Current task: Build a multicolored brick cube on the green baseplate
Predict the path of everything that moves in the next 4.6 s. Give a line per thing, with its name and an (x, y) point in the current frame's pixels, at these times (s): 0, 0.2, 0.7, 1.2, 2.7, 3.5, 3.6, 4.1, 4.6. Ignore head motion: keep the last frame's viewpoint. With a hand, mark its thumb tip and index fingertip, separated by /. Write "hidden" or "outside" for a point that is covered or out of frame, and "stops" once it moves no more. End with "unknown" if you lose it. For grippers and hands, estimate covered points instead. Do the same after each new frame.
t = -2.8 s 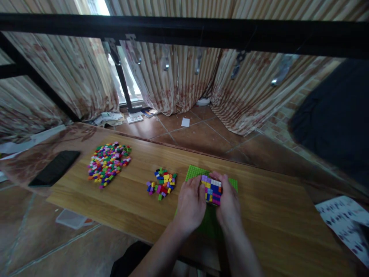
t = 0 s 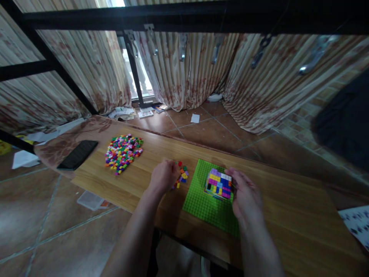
small blue brick: hidden hidden hidden hidden (206, 179) (212, 179) (223, 174) (218, 172) hidden
left hand: (175, 169)/(177, 173) (172, 171)/(176, 172) (182, 181)/(185, 179) (184, 184)/(187, 188) (209, 180)/(206, 172) (213, 179)/(210, 175) (211, 175)/(209, 172) (216, 167)/(220, 163) (221, 170)/(222, 165)
right hand: (232, 171)/(232, 170) (232, 171)/(232, 170) (231, 171)/(232, 170) (231, 172)/(231, 170) (206, 181)/(203, 177) (214, 182)/(212, 177) (223, 179)/(223, 174) (218, 174)/(218, 170) (218, 174)/(217, 170)

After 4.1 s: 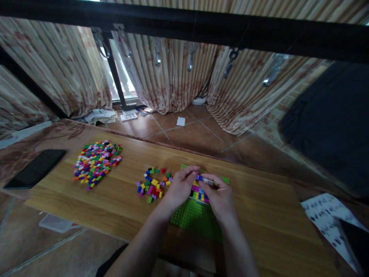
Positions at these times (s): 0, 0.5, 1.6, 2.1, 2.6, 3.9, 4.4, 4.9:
small purple brick: hidden hidden (145, 188) (145, 188) hidden (192, 188) (199, 186) hidden
left hand: (198, 173)/(202, 169) (203, 176)/(204, 170) (180, 164)/(182, 163) (135, 180)/(141, 177) (137, 194)/(143, 191) (196, 192)/(197, 191) (200, 187)/(200, 184) (196, 172)/(198, 168)
right hand: (200, 181)/(200, 176) (200, 180)/(200, 176) (196, 187)/(202, 172) (195, 197)/(201, 174) (195, 197)/(201, 175) (194, 195)/(190, 187) (204, 190)/(201, 186) (205, 181)/(204, 172)

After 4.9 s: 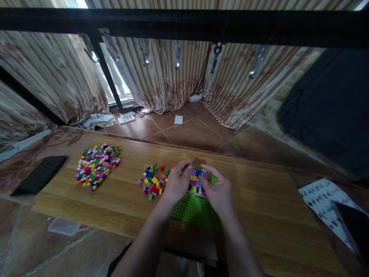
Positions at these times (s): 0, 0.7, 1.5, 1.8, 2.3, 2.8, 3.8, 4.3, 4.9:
left hand: (193, 167)/(195, 163) (204, 171)/(202, 167) (199, 165)/(201, 166) (182, 163)/(191, 164) (185, 171)/(194, 169) (176, 173)/(180, 171) (150, 176)/(156, 170) (156, 177)/(161, 177) (155, 176)/(160, 177)
right hand: (202, 175)/(200, 166) (205, 176)/(201, 165) (210, 174)/(208, 168) (198, 192)/(204, 167) stops

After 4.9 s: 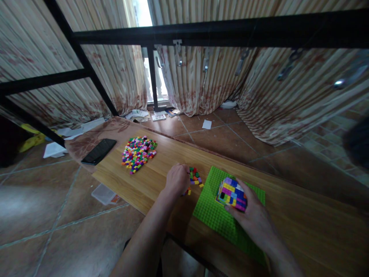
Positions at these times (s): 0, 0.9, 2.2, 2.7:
left hand: (185, 174)/(189, 176) (187, 175)/(190, 176) (193, 172)/(195, 176) (224, 181)/(222, 180)
right hand: (229, 202)/(236, 179) (230, 202)/(235, 180) (228, 203)/(236, 179) (224, 194)/(228, 178)

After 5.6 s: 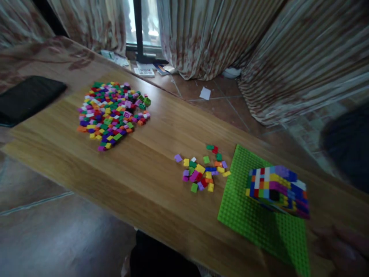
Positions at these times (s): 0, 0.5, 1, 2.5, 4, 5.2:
small green brick: hidden hidden (104, 254) (250, 164) (237, 168) hidden

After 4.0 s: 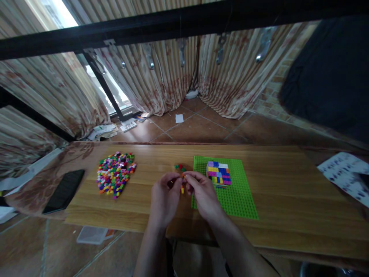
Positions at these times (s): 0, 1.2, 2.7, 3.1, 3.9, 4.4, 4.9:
small green brick: (183, 176) hidden hidden (175, 195) hidden hidden hidden
left hand: (181, 179)/(183, 178) (157, 187)/(164, 187) (165, 186)/(172, 185) (119, 189)/(120, 186) (122, 188)/(123, 186) (123, 187)/(125, 186) (162, 182)/(164, 181)
right hand: (185, 175)/(183, 176) (183, 194)/(181, 191) (175, 199)/(169, 201) (174, 190)/(172, 191) (178, 191)/(175, 187) (178, 201)/(172, 200) (176, 202)/(173, 203)

